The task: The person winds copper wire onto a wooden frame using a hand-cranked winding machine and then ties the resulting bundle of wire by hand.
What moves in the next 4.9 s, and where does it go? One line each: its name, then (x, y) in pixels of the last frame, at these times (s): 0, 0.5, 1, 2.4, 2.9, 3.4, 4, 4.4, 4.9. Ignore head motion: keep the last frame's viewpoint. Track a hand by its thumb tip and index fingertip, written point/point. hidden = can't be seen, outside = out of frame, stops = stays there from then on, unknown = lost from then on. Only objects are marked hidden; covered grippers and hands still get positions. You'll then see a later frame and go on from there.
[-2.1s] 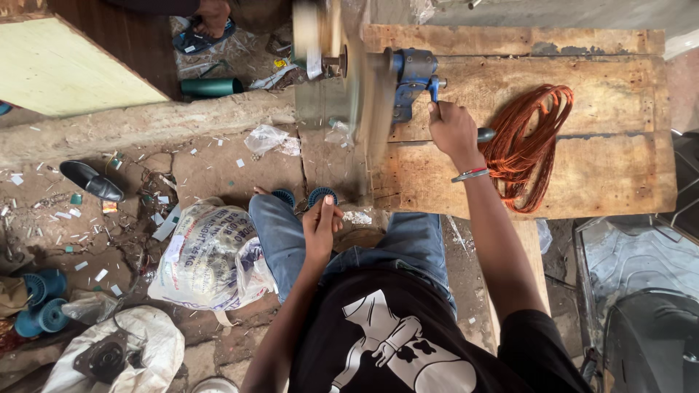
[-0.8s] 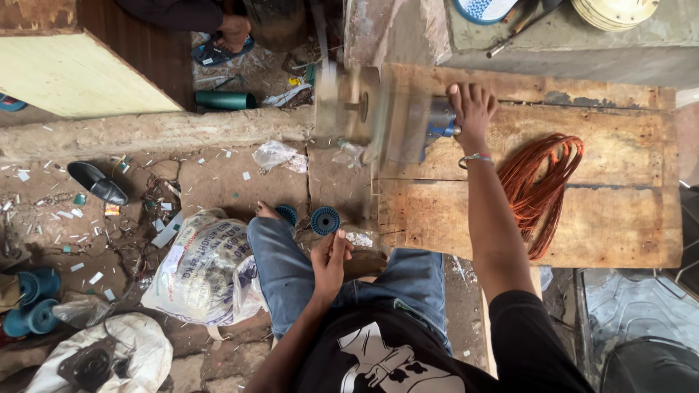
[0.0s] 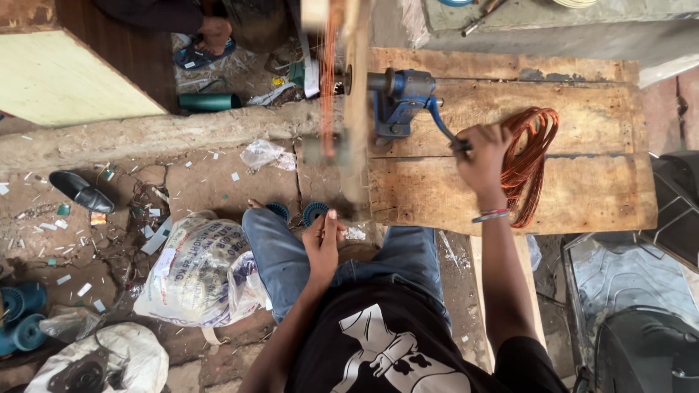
blue crank with black handle: (457, 140) (464, 57) (436, 106) (440, 93) (443, 140) (467, 57) (427, 116) (450, 135) (457, 48)
coil of copper wire: (328, 76) (329, 76) (341, 88) (345, 57) (329, 60) (346, 45) (329, 80) (327, 64) (335, 47)
right hand: (455, 138)/(457, 139) (467, 53)/(468, 39) (420, 115)/(428, 89) (426, 112)/(428, 79) (444, 146)/(448, 141) (468, 57)/(473, 32) (409, 130)/(423, 118) (456, 138)/(454, 128) (459, 55)/(462, 26)

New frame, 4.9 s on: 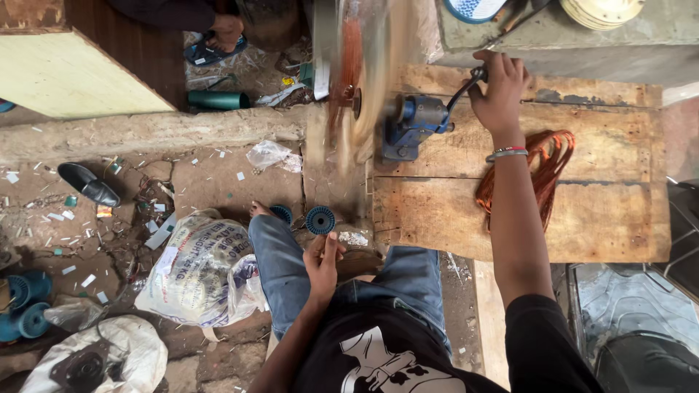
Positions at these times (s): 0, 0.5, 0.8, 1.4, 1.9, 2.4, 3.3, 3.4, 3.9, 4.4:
blue crank with black handle: (472, 80) (439, 136) (452, 169) (473, 80) (439, 140) (474, 143) (434, 147) (438, 162) (483, 111) (449, 108)
coil of copper wire: (349, 71) (338, 99) (354, 103) (342, 92) (344, 108) (341, 75) (336, 90) (346, 105) (342, 77) (339, 92)
right hand: (474, 86)/(478, 59) (427, 142)/(437, 132) (454, 170)/(457, 170) (473, 77)/(474, 57) (425, 151)/(437, 143) (474, 142)/(478, 130) (424, 158)/(436, 140) (431, 169)/(439, 155) (481, 100)/(487, 92) (440, 109)/(442, 85)

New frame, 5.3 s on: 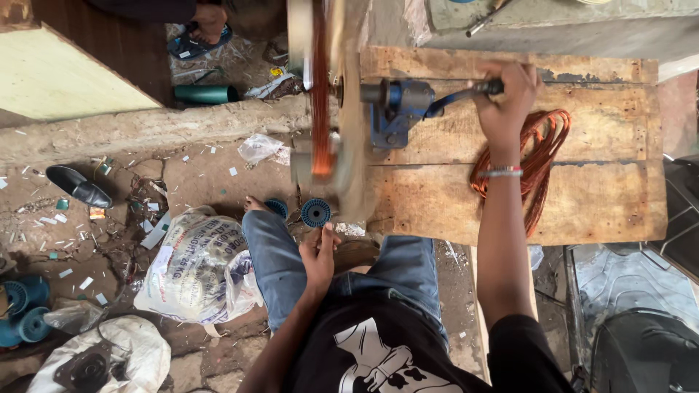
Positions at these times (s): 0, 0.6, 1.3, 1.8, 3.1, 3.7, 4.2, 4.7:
blue crank with black handle: (475, 91) (435, 122) (466, 109) (437, 97) (434, 84) (428, 145) (407, 214) (407, 214)
wooden winding frame: (344, 93) (347, 97) (347, 98) (350, 102) (348, 107) (349, 110) (357, 109) (351, 99)
coil of copper wire: (321, 93) (324, 84) (338, 98) (328, 92) (333, 119) (335, 111) (328, 113) hidden
left hand: (328, 225)/(336, 241) (324, 229)/(331, 246) (323, 230)/(329, 244) (323, 226)/(330, 242) (317, 216)/(324, 243) (316, 197)/(315, 217) (333, 126)/(338, 89) (334, 102)/(335, 87)
right hand: (475, 72)/(479, 65) (420, 129)/(421, 125) (484, 93)/(475, 89) (430, 106)/(432, 68) (432, 89)/(434, 67) (411, 166)/(429, 147) (387, 114)/(380, 102) unknown

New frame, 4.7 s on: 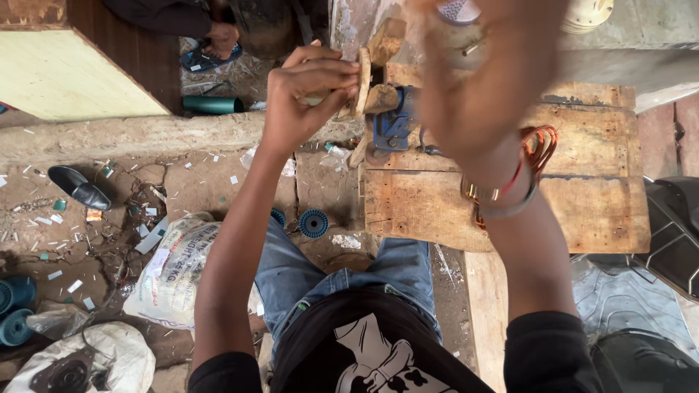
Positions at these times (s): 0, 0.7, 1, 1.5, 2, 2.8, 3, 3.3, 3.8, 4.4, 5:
wooden winding frame: (366, 90) (358, 115) (356, 127) (362, 132) (365, 106) (353, 97) (353, 97) (353, 97) (353, 97) (353, 70) (357, 65)
coil of copper wire: hidden hidden hidden hidden (345, 108) (339, 94) (339, 94) (339, 94) (339, 94) (336, 63) (325, 67)
left hand: (351, 90)/(353, 75) (317, 81)/(325, 61) (316, 69)/(320, 57) (319, 79)/(327, 59) (341, 91)/(344, 89) (314, 187)/(334, 184) (370, 189)/(382, 184) (337, 119)/(340, 117) (287, 89)/(290, 80) (331, 8)/(333, 48) outside/(342, 4)

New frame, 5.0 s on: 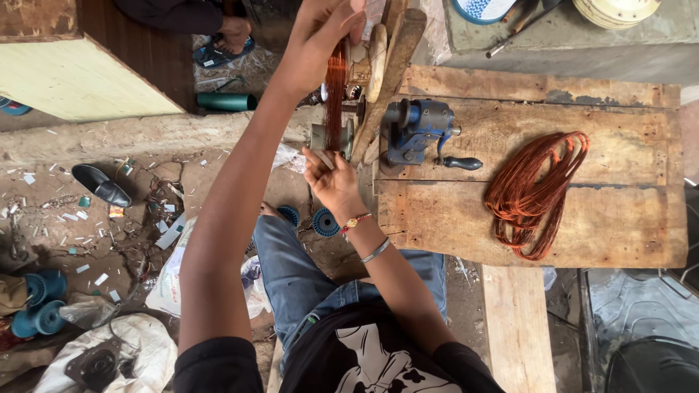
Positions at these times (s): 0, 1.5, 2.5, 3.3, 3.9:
wooden winding frame: (369, 93) (358, 169) stops
coil of copper wire: (335, 93) (330, 270) (249, 272) (384, 273) (298, 249)
left hand: (353, 13)/(352, 37) (306, 253)/(316, 266) (202, 239)/(228, 253) (372, 283)/(368, 277) (351, 257)/(360, 254)
right hand: (338, 151)/(318, 150) (324, 280)/(321, 269) (234, 257)/(236, 262) (382, 278)/(382, 266) (436, 218)/(425, 217)

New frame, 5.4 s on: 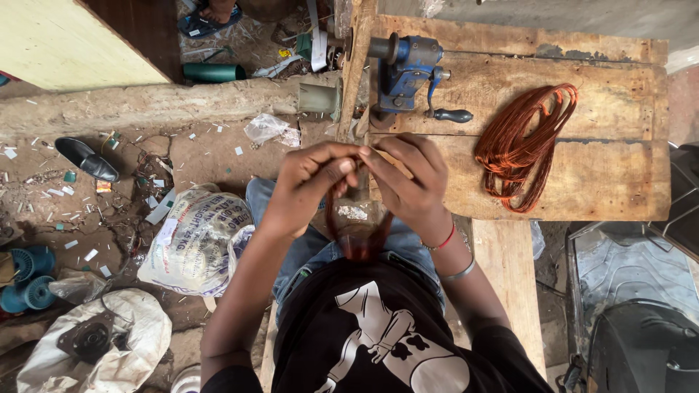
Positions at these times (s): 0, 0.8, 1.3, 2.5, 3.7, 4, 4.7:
blue crank with black handle: (443, 114) (443, 114) (443, 114) (439, 96) (480, 98) (486, 56) (451, 61)
wooden winding frame: (352, 57) (352, 57) (352, 57) (364, 41) (347, 57) (355, 42) (351, 67)
coil of copper wire: (358, 213) (354, 199) (358, 172) (543, 141) stops
left hand: (349, 164)/(361, 154) (348, 175)/(352, 173) (297, 144)/(304, 114) (349, 52)/(324, 22) (325, 191)/(332, 206) stops
right hand: (372, 163)/(368, 155) (369, 178)/(375, 179) (395, 186)/(396, 186) (446, 97)/(448, 90) (449, 77)/(456, 91) outside/(499, 16) (448, 50)/(454, 35)

